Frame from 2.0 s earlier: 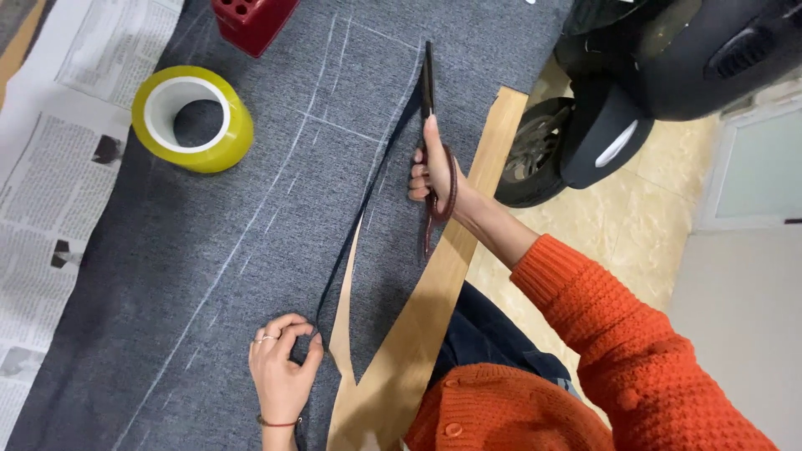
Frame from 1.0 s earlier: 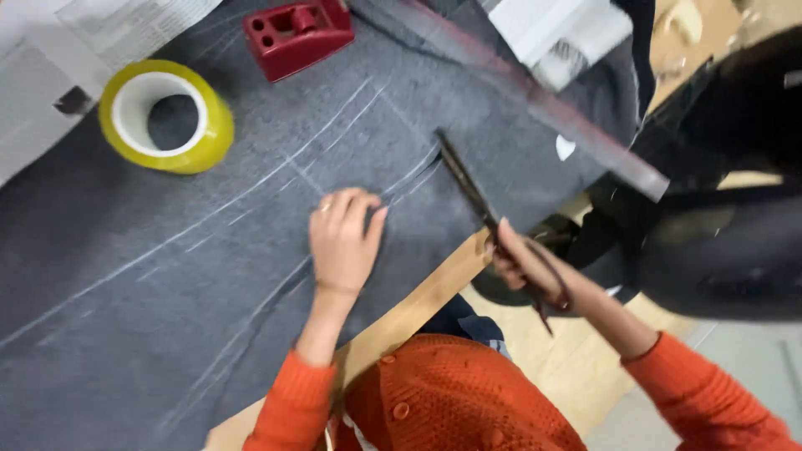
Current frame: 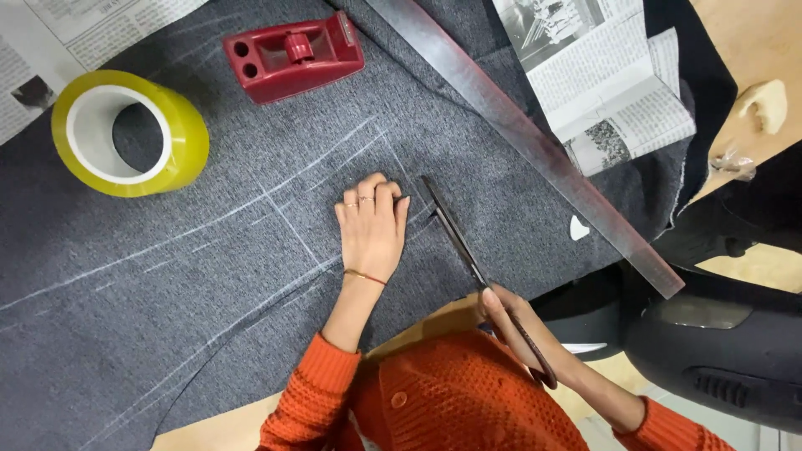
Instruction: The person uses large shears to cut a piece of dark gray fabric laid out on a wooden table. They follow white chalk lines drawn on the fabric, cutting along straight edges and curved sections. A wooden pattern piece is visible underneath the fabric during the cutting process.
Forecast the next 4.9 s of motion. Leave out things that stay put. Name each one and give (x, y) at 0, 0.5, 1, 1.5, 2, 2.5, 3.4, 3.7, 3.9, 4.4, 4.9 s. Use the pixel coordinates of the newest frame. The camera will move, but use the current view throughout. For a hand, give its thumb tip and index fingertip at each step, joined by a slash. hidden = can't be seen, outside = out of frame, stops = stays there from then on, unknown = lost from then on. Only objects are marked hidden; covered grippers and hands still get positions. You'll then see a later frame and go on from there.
large shears with dark red handles: (481, 281) (472, 260) (459, 240) (456, 234) (449, 218) (441, 204) (442, 199) (444, 202) (450, 205) (451, 209) (445, 203)
left hand: (405, 199)/(394, 197) (405, 197)/(392, 199) (408, 200)/(393, 201) (409, 201)/(394, 201) (409, 203)/(394, 200) (409, 203)/(394, 201) (407, 202)/(396, 198) (405, 186)/(391, 170) (394, 155)/(359, 115) (399, 153)/(363, 108) (398, 155)/(364, 109)
right hand: (485, 293)/(489, 321) (472, 272)/(486, 298) (457, 251)/(463, 279) (458, 245)/(461, 277) (449, 226)/(456, 261) (442, 210)/(450, 242) (445, 209)/(451, 244) (446, 206)/(450, 242) (450, 207)/(449, 241) (456, 206)/(449, 243) (446, 212)/(449, 243)

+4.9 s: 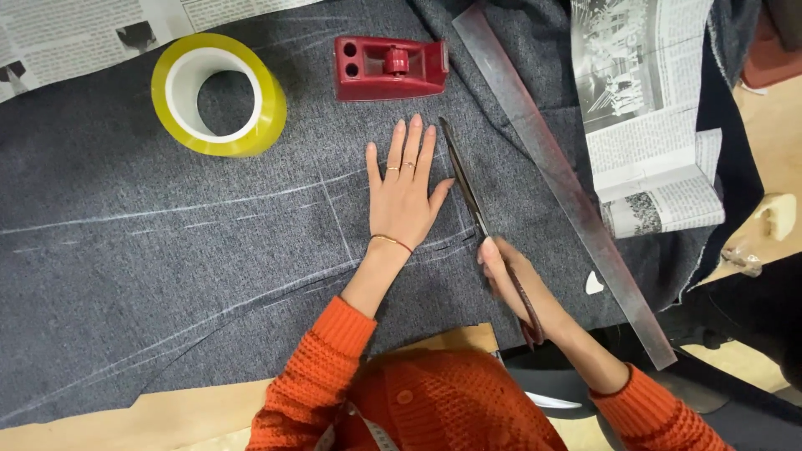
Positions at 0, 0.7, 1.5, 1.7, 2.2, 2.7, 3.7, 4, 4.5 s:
large shears with dark red handles: (484, 231) (484, 233) (537, 201) (549, 155) (554, 75) (561, 71) (531, 76) (516, 73) (510, 78)
left hand: (451, 177)/(434, 127) (453, 178)/(432, 128) (445, 188)/(442, 148) (440, 190)/(443, 151) (448, 195)/(446, 151) (454, 196)/(446, 147) (451, 190)/(448, 148) stops
right hand: (485, 239)/(477, 269) (486, 238)/(478, 273) (529, 192)/(544, 233) (554, 152)/(581, 182) (575, 65)/(587, 95) (559, 64)/(590, 76) (565, 72)/(567, 90) (541, 77)/(550, 94) (527, 84)/(550, 86)

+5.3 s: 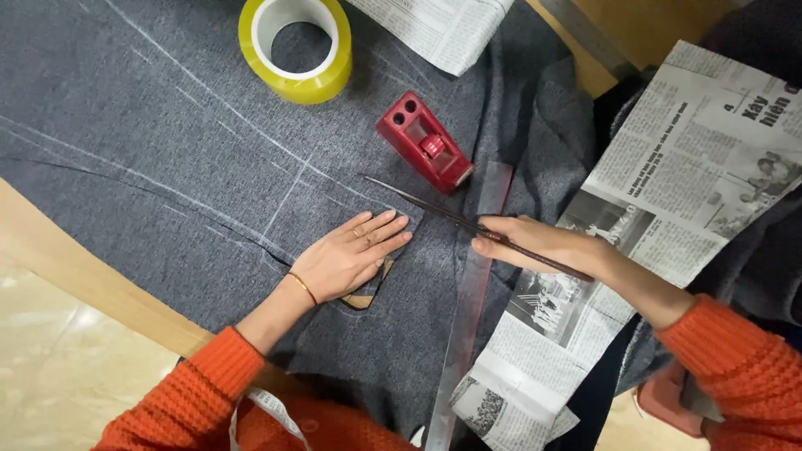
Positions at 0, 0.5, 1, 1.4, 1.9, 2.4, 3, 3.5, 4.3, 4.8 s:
large shears with dark red handles: (476, 228) (474, 230) (473, 229) (450, 221) (433, 217) (410, 210) (399, 203) (374, 183) (349, 170) (329, 177)
left hand: (384, 257)/(411, 236) (383, 259)/(411, 237) (383, 259)/(413, 237) (385, 260)/(414, 237) (383, 260)/(412, 238) (384, 262)/(410, 240) (388, 262)/(411, 242) (389, 262)/(412, 241) (391, 268)/(409, 241) (293, 249)/(298, 192)
right hand: (474, 241)/(473, 242) (467, 242)/(482, 254) (460, 242)/(489, 255) (438, 233)/(467, 247) (416, 223)/(445, 245) (403, 203)/(427, 236) (389, 197)/(406, 226) (361, 180)/(390, 216) (335, 164)/(366, 201) (315, 173)/(343, 210)

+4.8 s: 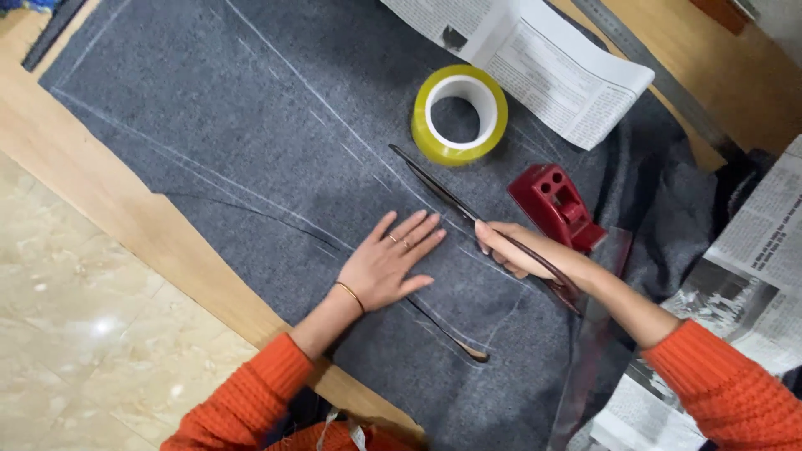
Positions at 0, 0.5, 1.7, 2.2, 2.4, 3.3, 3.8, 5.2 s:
large shears with dark red handles: (480, 223) (455, 205) (410, 152) (396, 140) (383, 130) (393, 145) (388, 140) (387, 138)
yellow tape roll: (459, 115) (459, 115) (459, 115) (459, 115) (459, 115) (479, 112) (481, 29) (483, 43)
left hand: (436, 285)/(445, 234) (432, 284)/(443, 230) (432, 274)/(440, 223) (431, 274)/(437, 220) (430, 273)/(436, 220) (464, 73)/(467, 71) (455, 14)/outside unknown
right hand: (473, 219)/(485, 253) (447, 203)/(462, 240) (396, 152)/(426, 179) (385, 138)/(408, 175) (374, 128)/(398, 169) (377, 137)/(395, 178) (378, 137)/(395, 177) (373, 127)/(392, 172)

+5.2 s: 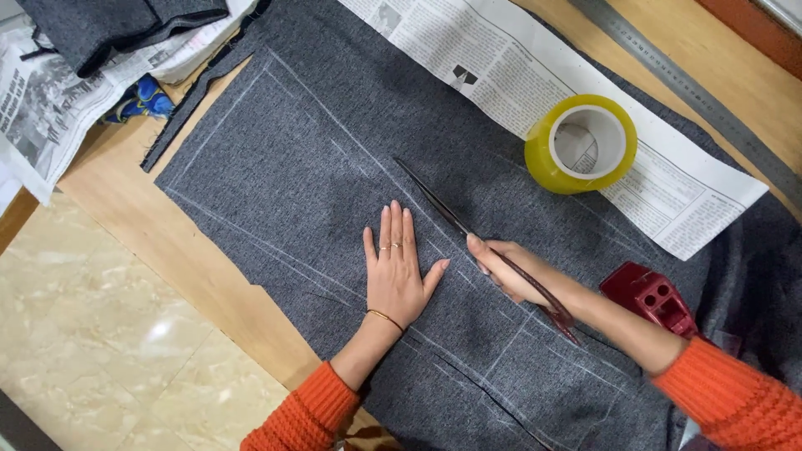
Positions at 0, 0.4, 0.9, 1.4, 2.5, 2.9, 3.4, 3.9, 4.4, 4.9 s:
large shears with dark red handles: (480, 243) (462, 223) (443, 204) (435, 195) (397, 151) (383, 133) (376, 124) (366, 115) (352, 101) (342, 91)
right hand: (468, 235)/(483, 274) (447, 213)/(463, 255) (432, 197)/(450, 236) (418, 185)/(439, 227) (381, 137)/(404, 185) (362, 119)/(390, 167) (356, 110)/(385, 157) (346, 103)/(376, 149) (330, 87)/(362, 132) (321, 80)/(354, 126)

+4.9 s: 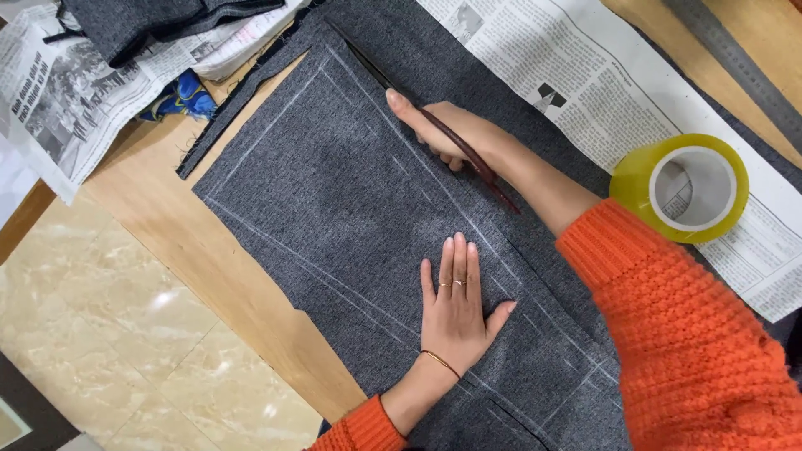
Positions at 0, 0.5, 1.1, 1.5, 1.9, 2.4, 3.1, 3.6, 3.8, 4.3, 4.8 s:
large shears with dark red handles: (414, 108) (416, 110) (442, 272) (292, 209) (228, 142) (246, 86) (241, 92) (343, 327) (417, 421) outside outside
dark gray chalk-marked fabric: (511, 338) (511, 338) (511, 338) (509, 313) (480, 317) (476, 316) (493, 318) (489, 318) (489, 318) (501, 312) (496, 302)
left hand: (515, 304)/(472, 247) (513, 303)/(471, 246) (353, 196)/(348, 170) (320, 80)/(328, 50) (305, 45)/(309, 40) (296, 40)/(301, 34) (302, 37)/(309, 29) (326, 153)/(332, 122) (380, 341)/(400, 318) (404, 420)/(419, 399) (444, 413)/(447, 362)
right hand: (395, 96)/(420, 145) (391, 100)/(419, 147) (439, 253)/(419, 283) (305, 195)/(273, 220) (235, 118)/(218, 143) (253, 62)/(235, 88) (250, 68)/(226, 98) (314, 337)/(320, 341) (380, 433)/(396, 438) outside outside

